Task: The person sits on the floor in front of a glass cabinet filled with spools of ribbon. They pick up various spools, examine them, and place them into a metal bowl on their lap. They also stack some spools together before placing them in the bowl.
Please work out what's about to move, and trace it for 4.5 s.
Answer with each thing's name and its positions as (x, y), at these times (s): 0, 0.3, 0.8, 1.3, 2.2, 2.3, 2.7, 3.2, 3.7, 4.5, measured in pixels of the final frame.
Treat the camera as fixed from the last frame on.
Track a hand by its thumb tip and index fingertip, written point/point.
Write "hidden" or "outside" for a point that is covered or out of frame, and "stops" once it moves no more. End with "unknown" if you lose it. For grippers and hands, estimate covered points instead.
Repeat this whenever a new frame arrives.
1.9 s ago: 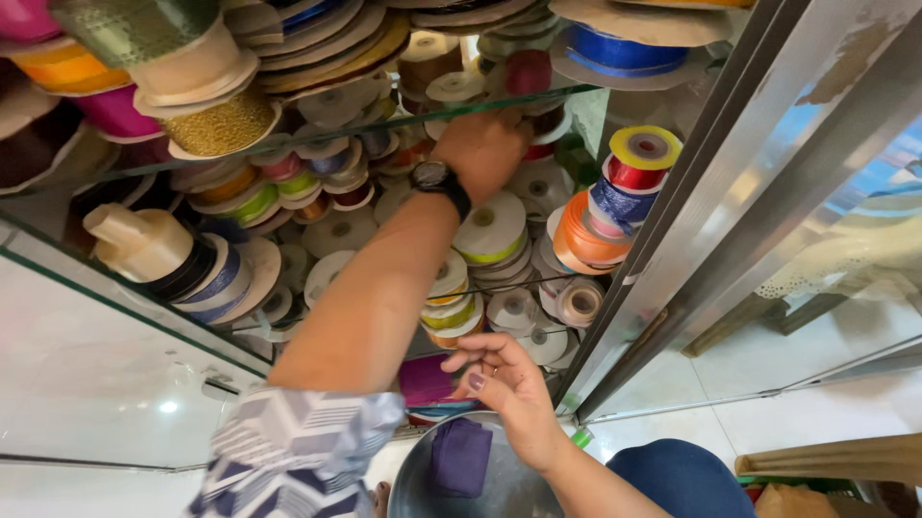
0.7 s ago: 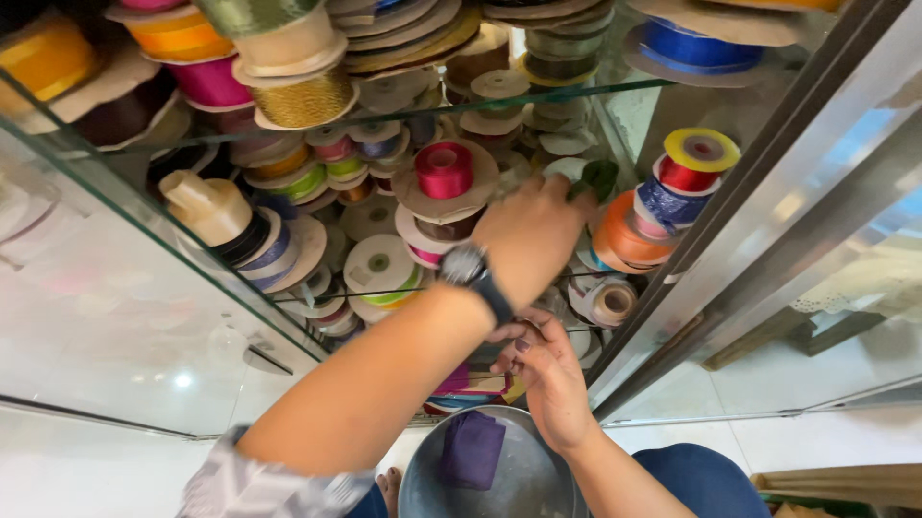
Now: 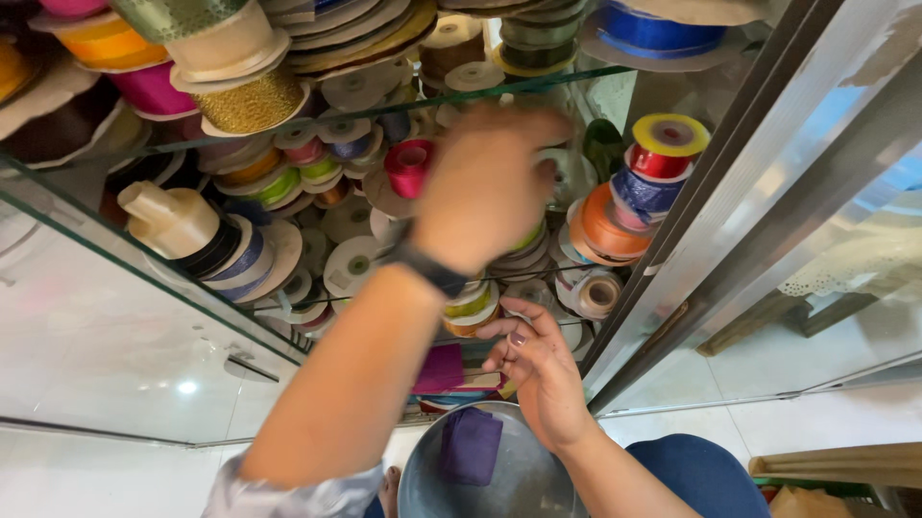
pink ribbon roll on a cardboard disc: (409, 170) (416, 169) (402, 175) (470, 192) (473, 315) (469, 315) (489, 319) (483, 329) (458, 348) (438, 405)
left hand: (528, 180)/(570, 139) (465, 223)/(420, 146) (432, 213)/(405, 156) (420, 218)/(428, 210) (438, 368)/(436, 366) (436, 368)/(430, 361) (395, 366)/(398, 363) (394, 331)/(391, 327) (397, 324)/(391, 304) (360, 326)/(365, 305)
right hand: (518, 346)/(505, 315) (509, 345)/(496, 316) (508, 345)/(494, 321) (509, 347)/(493, 325) (555, 315)/(534, 288) (518, 335)/(518, 300) (518, 341)/(518, 309) (517, 345)/(517, 312) (496, 356)/(500, 330) (467, 381)/(466, 329)

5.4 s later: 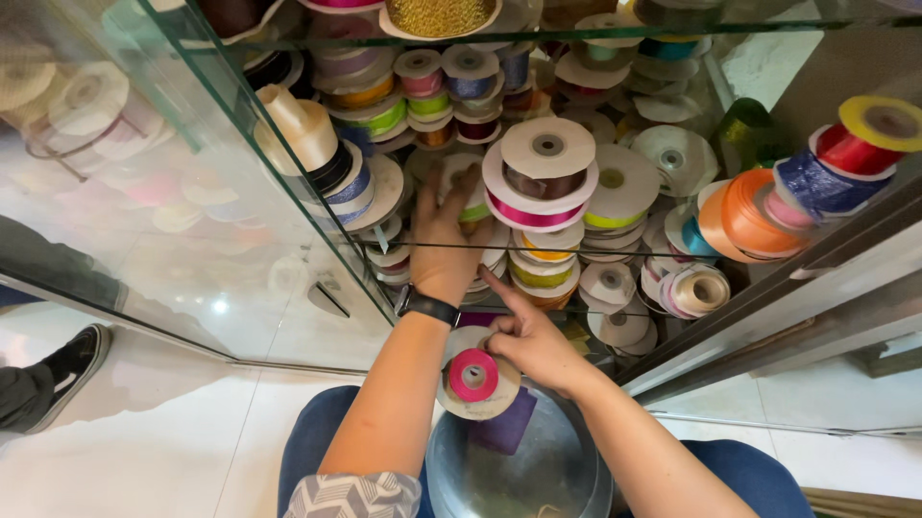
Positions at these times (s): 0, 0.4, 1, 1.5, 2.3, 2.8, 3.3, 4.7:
pink ribbon roll on a cardboard disc: (473, 374) (471, 370) (464, 374) (478, 321) (454, 236) (462, 238) (460, 225) hidden
left hand: (492, 217)/(477, 178) (526, 190)/(496, 134) (516, 182)/(495, 142) (486, 270)/(481, 236) (454, 290)/(469, 244) (475, 276)/(466, 243) (481, 275)/(473, 241) (571, 249)/(533, 149)
right hand: (495, 352)/(486, 280) (493, 351)/(485, 279) (489, 357)/(478, 289) (506, 329)/(502, 293) (521, 338)/(509, 308) (529, 339)/(531, 302) (531, 337)/(534, 305) (527, 347)/(527, 314)

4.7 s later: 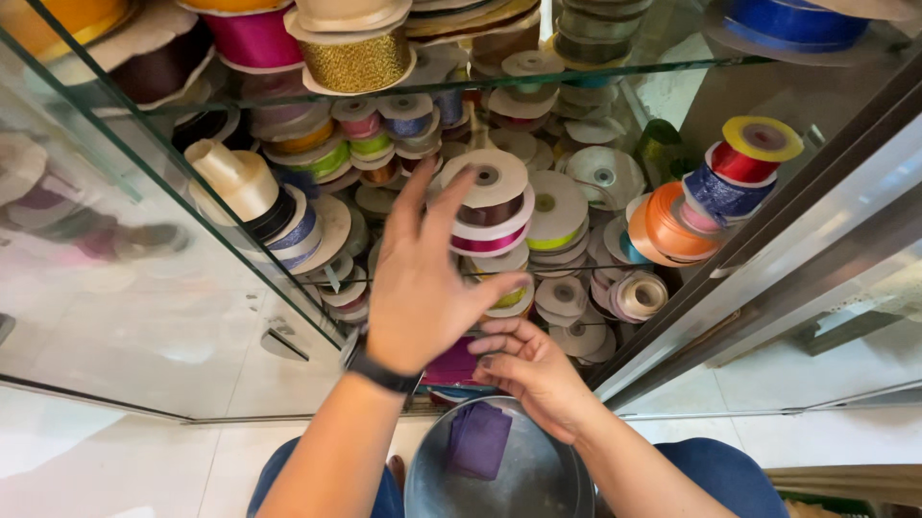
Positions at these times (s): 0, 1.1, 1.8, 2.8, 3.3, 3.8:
pink ribbon roll on a cardboard disc: hidden (407, 268) (407, 268) (426, 308) (400, 209) (390, 209)
stack of brown and magenta ribbon spools: (487, 200) (472, 362) (493, 366) (498, 368) (494, 368) (456, 351)
left hand: (516, 272)/(467, 183) (507, 423)/(476, 357) (428, 333)/(431, 307) (440, 335)/(415, 293) (420, 247)/(398, 213) (493, 412)/(470, 350)
right hand: (489, 371)/(486, 337) (507, 341)/(457, 338) (519, 350)/(484, 353) (516, 348)/(483, 354) (514, 349)/(474, 354) (502, 342)/(462, 333)

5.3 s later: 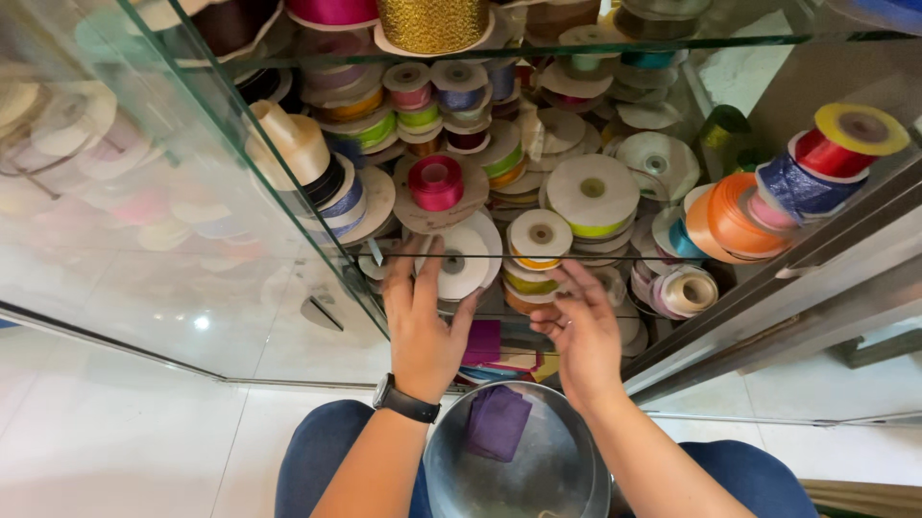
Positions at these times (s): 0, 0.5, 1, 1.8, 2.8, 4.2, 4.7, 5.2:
pink ribbon roll on a cardboard disc: (435, 183) (435, 183) (435, 183) (435, 183) (435, 183) (435, 183) (435, 183) (521, 185)
stack of brown and magenta ribbon spools: (457, 259) (460, 241) (456, 228) stops
left hand: (475, 292)/(438, 250) (465, 256)/(450, 228) (486, 283)/(454, 240) (497, 321)/(516, 309) (596, 225)/(621, 207) (670, 110)/(674, 76) (630, 211)/(647, 147) (528, 227)/(527, 192)
right hand: (570, 305)/(577, 274) (556, 308)/(567, 271) (590, 292)/(617, 258) (601, 283)/(627, 233) (590, 314)/(599, 288) (572, 321)/(574, 292) stops

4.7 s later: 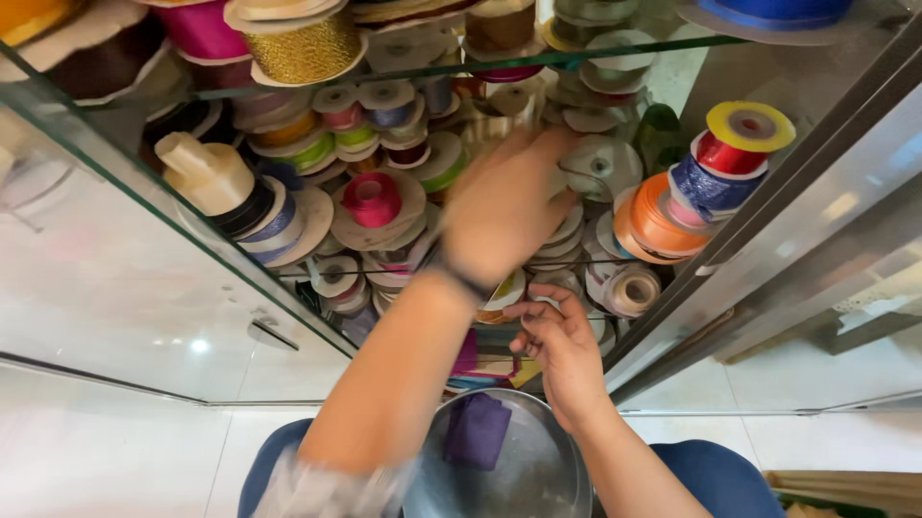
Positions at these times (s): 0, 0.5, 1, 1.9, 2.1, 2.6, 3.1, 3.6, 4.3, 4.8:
pink ribbon roll on a cardboard disc: (372, 200) (459, 194) (535, 164) (535, 164) (535, 164) (535, 174) (583, 152) (625, 137) (623, 129) (623, 129)
loose dark green ribbon coil: (660, 135) (660, 135) (652, 131) (639, 125) (568, 134) (551, 149) (604, 133) (650, 113) (645, 96) (645, 96)
left hand: (564, 213)/(574, 148) (467, 235)/(462, 200) (662, 142)/(680, 109) (598, 110)/(624, 97) (511, 135)/(533, 123) (508, 159)/(509, 141) (577, 172)/(583, 116) (619, 163)/(623, 82) (447, 280)/(452, 234) (449, 321)/(474, 281)
right hand: (529, 327)/(531, 301) (529, 328)/(531, 302) (520, 331)/(523, 305) (516, 336)/(514, 309) (512, 333)/(510, 309) (514, 336)/(512, 311) (512, 342)/(508, 313) (513, 341)/(507, 312) (506, 347)/(512, 317) (506, 433)/(507, 404)

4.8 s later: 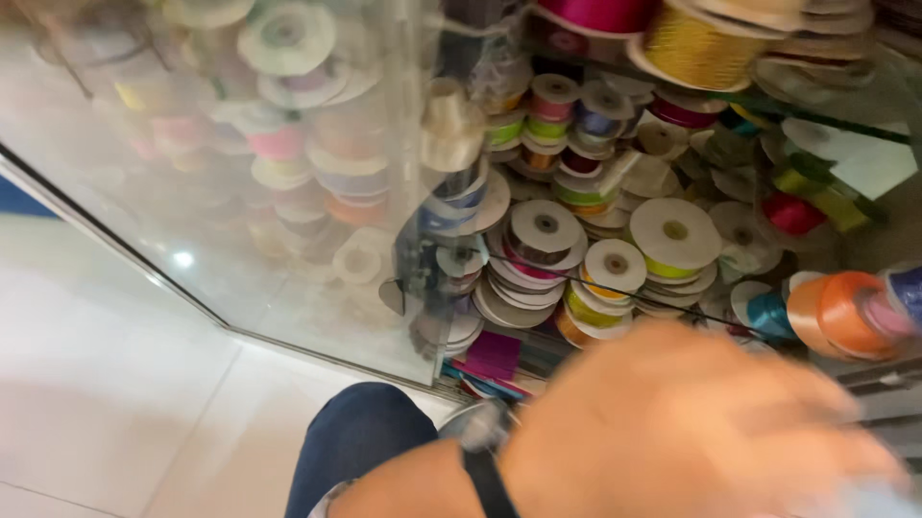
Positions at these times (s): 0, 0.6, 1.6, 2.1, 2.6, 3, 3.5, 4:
cream satin ribbon roll: (451, 127) (459, 138) (684, 233) (672, 238) (681, 243) (690, 242) (691, 247) (663, 302)
left hand: (733, 371)/(771, 341) (710, 403)/(782, 330) (601, 272)/(656, 244) (618, 266)/(632, 267) (640, 239)/(671, 264) (635, 276)/(645, 262) (653, 281)/(730, 248) (650, 354)/(675, 307)
right hand: (612, 475)/(628, 448) (436, 189)/(470, 105) (655, 409)/(678, 403) (650, 424)/(674, 411) (632, 418)/(643, 396) (619, 411)/(627, 386) (625, 405)/(634, 380) (648, 419)/(683, 390)

